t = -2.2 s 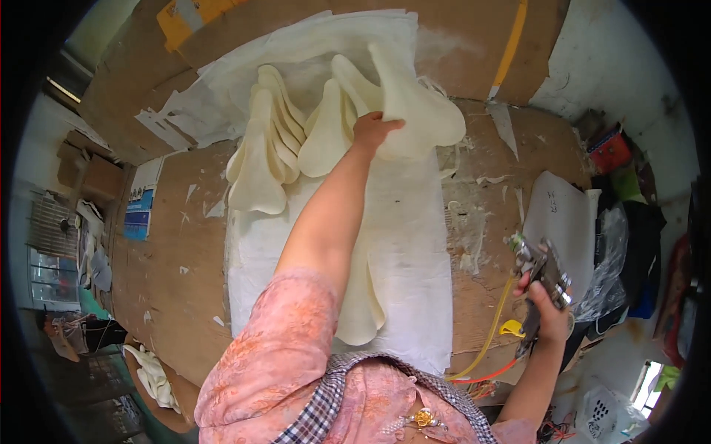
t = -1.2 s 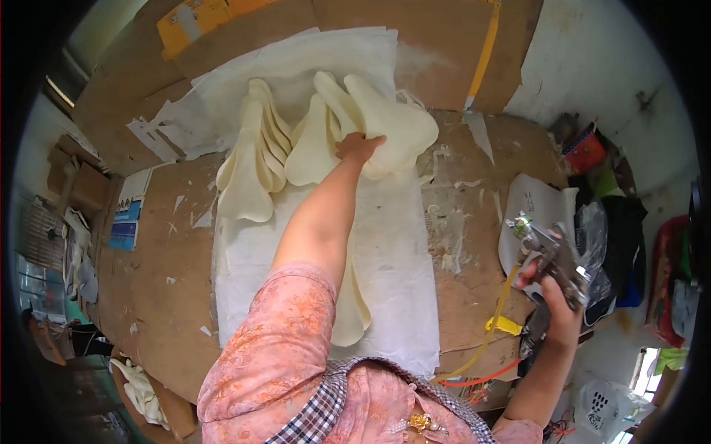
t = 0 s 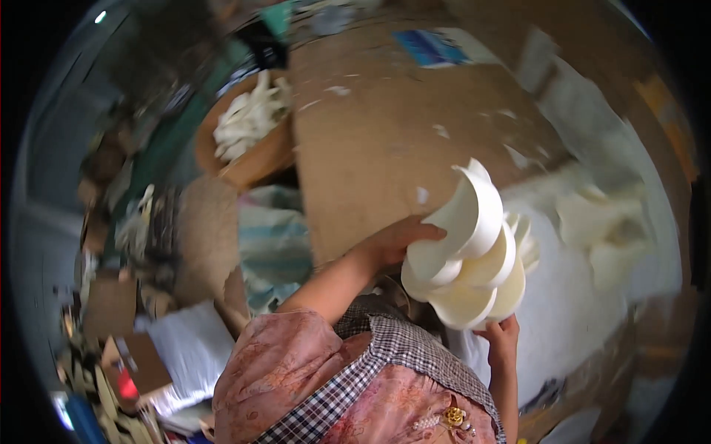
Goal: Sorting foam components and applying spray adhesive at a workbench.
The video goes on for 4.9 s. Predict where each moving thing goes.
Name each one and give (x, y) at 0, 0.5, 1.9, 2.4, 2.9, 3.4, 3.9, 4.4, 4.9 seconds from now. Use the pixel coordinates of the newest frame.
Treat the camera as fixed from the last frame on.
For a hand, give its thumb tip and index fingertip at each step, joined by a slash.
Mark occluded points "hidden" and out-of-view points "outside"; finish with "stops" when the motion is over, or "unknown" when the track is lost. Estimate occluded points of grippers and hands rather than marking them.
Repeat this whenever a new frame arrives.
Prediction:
metal spray gun: (544, 394) hidden (581, 355) (605, 325) (595, 311) (596, 320) (622, 363) (598, 377) (588, 368)
bunch of cream foam saddle pads: (464, 250) (197, 97) hidden hidden hidden hidden hidden hidden hidden
bunch of cream foam saddle pads: (594, 216) (594, 216) (587, 210) (585, 209) (556, 163) (577, 159) (596, 206) (623, 260) (631, 259)
left hand: (445, 235)/(458, 234) (160, 173)/(162, 163) (557, 201)/(562, 195) (559, 201)/(565, 199) (538, 161)/(545, 167) (563, 156)/(571, 165) (573, 195)/(579, 170) (608, 250)/(609, 249) (617, 252)/(615, 247)
right hand: (485, 314)/(490, 296) (290, 185)/(294, 171) (563, 360)/(586, 348) (584, 326)/(608, 323) (578, 314)/(598, 308) (580, 324)/(598, 316) (608, 364)/(622, 364) (590, 375)/(597, 375) (578, 367)/(589, 365)

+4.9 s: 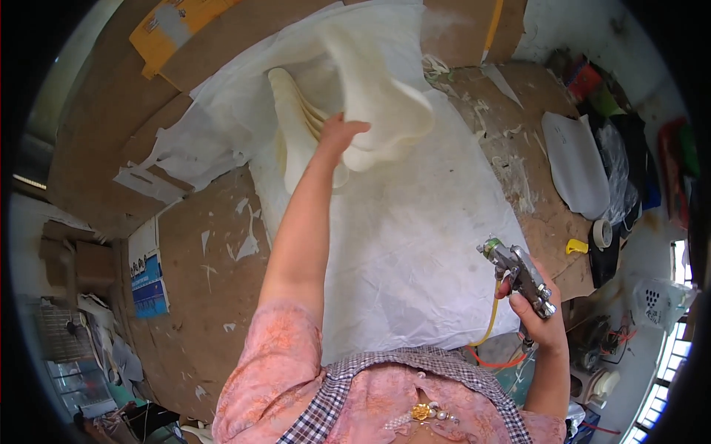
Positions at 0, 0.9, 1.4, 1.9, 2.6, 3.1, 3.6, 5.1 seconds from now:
metal spray gun: (519, 275) (512, 242) (508, 227) (484, 247) (459, 267) (460, 229) (453, 256) (466, 201)
bunch of cream foam saddle pads: (380, 105) (379, 84) (288, 182) outside hidden hidden hidden hidden
small stack of cream foam saddle pads: (383, 139) (379, 117) (343, 248) hidden hidden hidden hidden hidden
stack of cream foam saddle pads: (295, 128) (295, 128) hidden hidden (319, 142) (246, 178) (328, 145) (239, 201)
left hand: (368, 127)/(361, 122) (372, 101)/(368, 93) (310, 218)/(289, 197) outside (305, 180)/(292, 169) (235, 211)/(236, 208) (313, 165)/(299, 161) (255, 207)/(250, 198)
right hand: (510, 299)/(516, 256) (502, 258)/(509, 225) (506, 245)/(502, 237) (483, 272)/(471, 251) (445, 293)/(451, 244) (446, 260)/(452, 210) (442, 280)/(449, 236) (446, 239)/(462, 180)

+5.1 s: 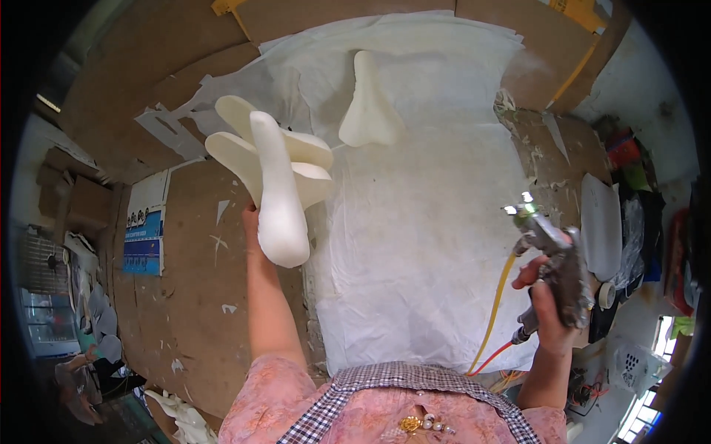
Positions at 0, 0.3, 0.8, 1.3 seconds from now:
metal spray gun: (555, 258) (509, 270) (506, 261) (504, 315)
stack of cream foam saddle pads: (276, 178) (370, 134) (396, 192) hidden
left hand: (298, 190)/(293, 179) (354, 146)/(349, 126) (379, 223)/(363, 201) outside
right hand: (534, 287)/(553, 237) (496, 288)/(506, 253) (500, 276)/(499, 263) (497, 333)/(491, 318)

